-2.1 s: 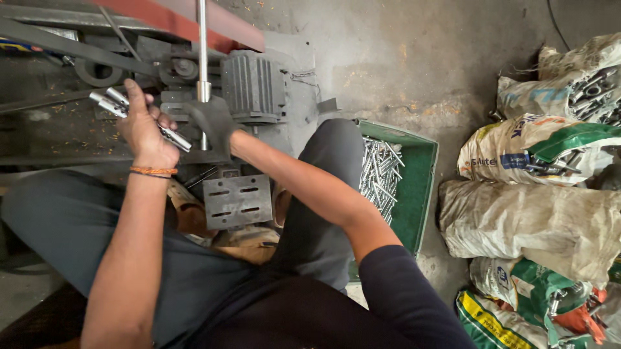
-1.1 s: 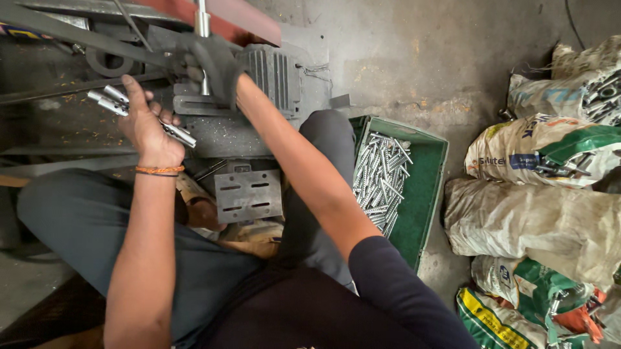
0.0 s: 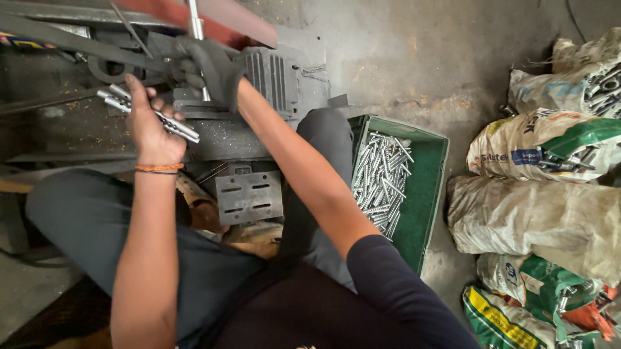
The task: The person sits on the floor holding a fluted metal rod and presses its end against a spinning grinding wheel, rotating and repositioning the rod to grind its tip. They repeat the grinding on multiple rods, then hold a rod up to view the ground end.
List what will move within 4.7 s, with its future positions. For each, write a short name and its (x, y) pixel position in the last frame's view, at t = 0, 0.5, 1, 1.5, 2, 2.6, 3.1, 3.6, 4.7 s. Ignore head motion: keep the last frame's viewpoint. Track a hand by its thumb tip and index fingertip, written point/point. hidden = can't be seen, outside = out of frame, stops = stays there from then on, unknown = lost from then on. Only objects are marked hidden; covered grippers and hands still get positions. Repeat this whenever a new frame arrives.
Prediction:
steel holder rod with handle: (197, 28) (407, 127) (398, 177) (279, 175) (269, 151) (248, 128) (256, 135) (247, 96) (218, 87)
bunch of perforated metal tubes: (149, 113) (137, 81) (176, 81) (176, 84) (214, 96) (186, 78) (217, 99) (184, 85) (199, 112)
perforated metal tube: (193, 7) (458, 98) hidden hidden hidden hidden hidden hidden hidden
perforated metal tube: hidden hidden hidden (184, 69) (214, 62) (214, 53) (233, 68) (231, 39) (216, 33)
left hand: (125, 73)/(149, 96) (118, 56)/(128, 51) (146, 45)/(159, 56) (146, 42)/(155, 50) (224, 78)/(233, 74) (217, 60)/(213, 58) (235, 86)/(244, 80) (199, 58)/(210, 67) (208, 86)/(219, 89)
right hand: (172, 36)/(181, 51) (395, 110)/(397, 143) (396, 177)/(391, 192) (274, 183)/(270, 186) (262, 164)/(263, 165) (233, 137)/(238, 136) (241, 153)/(247, 158) (227, 108)/(238, 116) (199, 92)/(197, 103)

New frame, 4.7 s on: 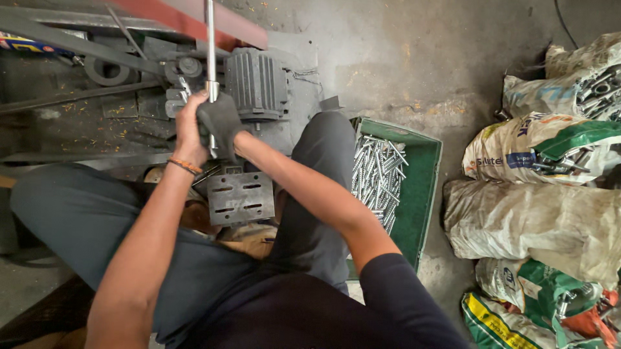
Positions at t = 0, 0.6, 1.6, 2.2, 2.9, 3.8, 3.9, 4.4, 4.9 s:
steel holder rod with handle: (213, 90) (197, 87) (186, 76) (189, 59) (186, 37) (196, 30) (193, 30) (195, 35) (191, 29)
bunch of perforated metal tubes: (194, 114) (183, 114) (172, 109) (171, 95) (163, 73) (167, 60) (166, 61) (167, 64) (162, 59)
perforated metal tube: (211, 37) (194, 33) (182, 28) (189, 24) (186, 16) (199, 10) (194, 9) (197, 11) (193, 5)
left hand: (203, 88)/(214, 91) (185, 88)/(199, 92) (171, 78)/(186, 83) (172, 60)/(184, 66) (167, 37)/(177, 48) (165, 24)/(177, 42) (160, 23)/(177, 44) (162, 29)/(177, 59) (158, 23)/(171, 55)
right hand: (194, 95)/(192, 105) (176, 90)/(175, 98) (164, 82)/(164, 91) (163, 68)/(165, 78) (153, 46)/(160, 55) (157, 40)/(149, 45) (157, 34)/(147, 40) (159, 43)/(156, 45) (150, 38)/(151, 38)

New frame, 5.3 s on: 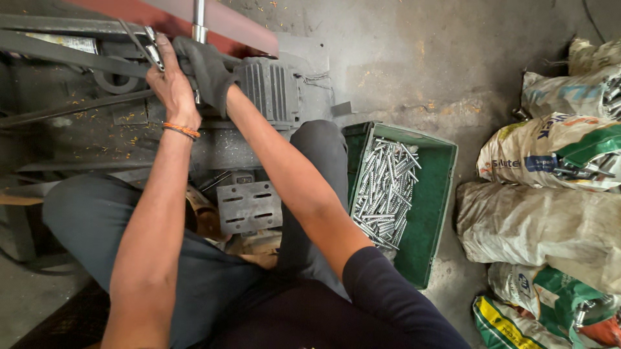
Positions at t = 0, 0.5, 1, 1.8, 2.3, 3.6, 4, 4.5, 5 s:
steel holder rod with handle: (199, 34) (198, 33) (198, 33) (196, 71) (209, 94) (273, 60) (270, 94) (266, 93) (240, 110)
bunch of perforated metal tubes: (168, 66) (166, 66) (166, 66) (167, 103) (183, 128) hidden (56, 88) (55, 68) (153, 74)
perforated metal tube: (200, 12) (199, 11) (199, 12) (197, 26) (212, 43) (214, 19) (84, 35) (86, 2) (168, 31)
left hand: (157, 27)/(175, 56) (155, 29)/(170, 67) (153, 29)/(169, 69) (156, 68)/(176, 94) (172, 96)/(190, 120) outside (26, 10)/(28, 31) outside/(12, 3) (185, 51)/(188, 50)
right hand: (161, 52)/(167, 54) (161, 47)/(169, 54) (158, 53)/(165, 50) (155, 81)/(159, 81) (172, 99)/(176, 115) (273, 77)/(275, 73) (261, 117)/(268, 105) (258, 113)/(267, 108) (233, 132)/(240, 125)

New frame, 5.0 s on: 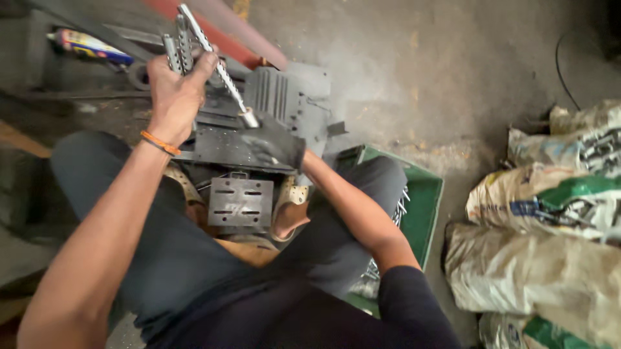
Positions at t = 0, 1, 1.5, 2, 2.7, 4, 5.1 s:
steel holder rod with handle: (249, 118) (230, 99) (228, 64) (234, 53) (230, 51) (387, 116) (269, 184)
bunch of perforated metal tubes: (182, 70) (187, 122) (184, 123) (184, 122) (181, 122) (174, 88) (201, 100)
perforated metal tube: (202, 41) (233, 56) (231, 45) (236, 41) (232, 42) (431, 96) hidden
left hand: (213, 56)/(215, 57) (200, 95)/(202, 101) (187, 89)/(196, 102) (186, 90)/(199, 106) (182, 88)/(194, 106) (141, 56)/(179, 58) (172, 54)/(180, 65)
right hand: (240, 136)/(247, 133) (208, 98)/(210, 113) (201, 68)/(201, 74) (209, 55)/(210, 65) (207, 52)/(211, 65) (370, 103)/(367, 132) (261, 192)/(258, 189)

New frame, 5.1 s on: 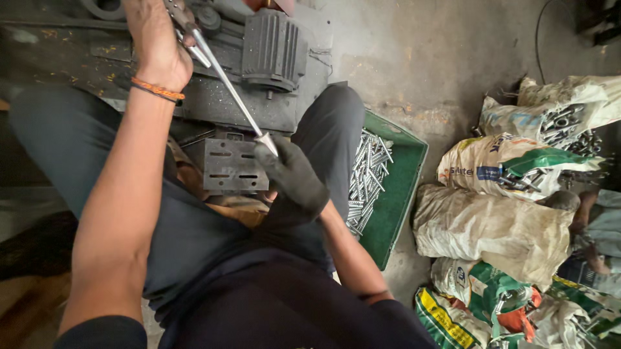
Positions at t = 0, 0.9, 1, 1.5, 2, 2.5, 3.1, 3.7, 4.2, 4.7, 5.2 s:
steel holder rod with handle: (266, 143) (228, 53) (224, 53) (216, 49) (213, 47) (213, 47) (212, 45) (216, 27) (217, 11) outside outside
bunch of perforated metal tubes: (184, 37) (197, 56) (196, 58) (191, 66) (186, 64) (186, 64) (184, 63) (183, 46) (181, 32) (165, 7) (169, 0)
perforated metal tube: (180, 14) outside outside outside outside outside outside outside outside outside outside
left hand: outside (201, 24)/(233, 49) (193, 30)/(230, 54) (206, 48)/(223, 61) (199, 46)/(212, 55) (200, 46)/(213, 54) (198, 45)/(208, 54) (199, 26)/(208, 34) (200, 10)/(206, 20) outside outside
right hand: (258, 152)/(253, 148) (202, 51)/(207, 65) (198, 50)/(203, 64) (193, 51)/(192, 69) (188, 55)/(194, 70) (187, 51)/(191, 69) (188, 54)/(190, 69) (186, 27)/(188, 49) (186, 16)/(194, 31) outside/(181, 7) outside

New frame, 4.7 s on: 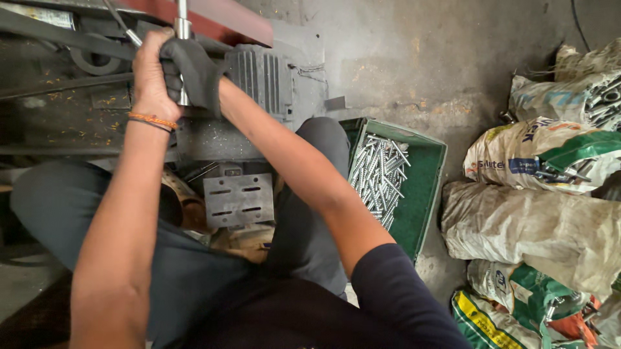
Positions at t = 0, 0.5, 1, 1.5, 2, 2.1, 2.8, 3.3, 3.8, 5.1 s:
steel holder rod with handle: (182, 28) (185, 20) (186, 18) (187, 17) (186, 18) (184, 17) (186, 18) (185, 18) (180, 32) (198, 78)
bunch of perforated metal tubes: (149, 54) (152, 47) (151, 42) (151, 41) (149, 42) (149, 41) (151, 42) (149, 41) (148, 56) (175, 102)
perforated metal tube: (182, 8) (184, 4) (186, 0) outside outside outside outside outside (181, 0) (196, 25)
left hand: (165, 29)/(177, 34) (170, 17)/(180, 26) (171, 17)/(179, 20) (172, 16)/(179, 20) (170, 18)/(178, 19) (169, 17)/(178, 19) (172, 18)/(179, 22) (169, 17)/(178, 20) (163, 32)/(172, 37) (182, 77)/(191, 82)
right hand: (148, 38)/(163, 53) (154, 29)/(166, 45) (156, 27)/(163, 44) (158, 24)/(168, 43) (156, 26)/(164, 43) (156, 26)/(163, 42) (155, 24)/(165, 43) (155, 25)/(162, 41) (150, 41)/(157, 55) (170, 88)/(174, 102)

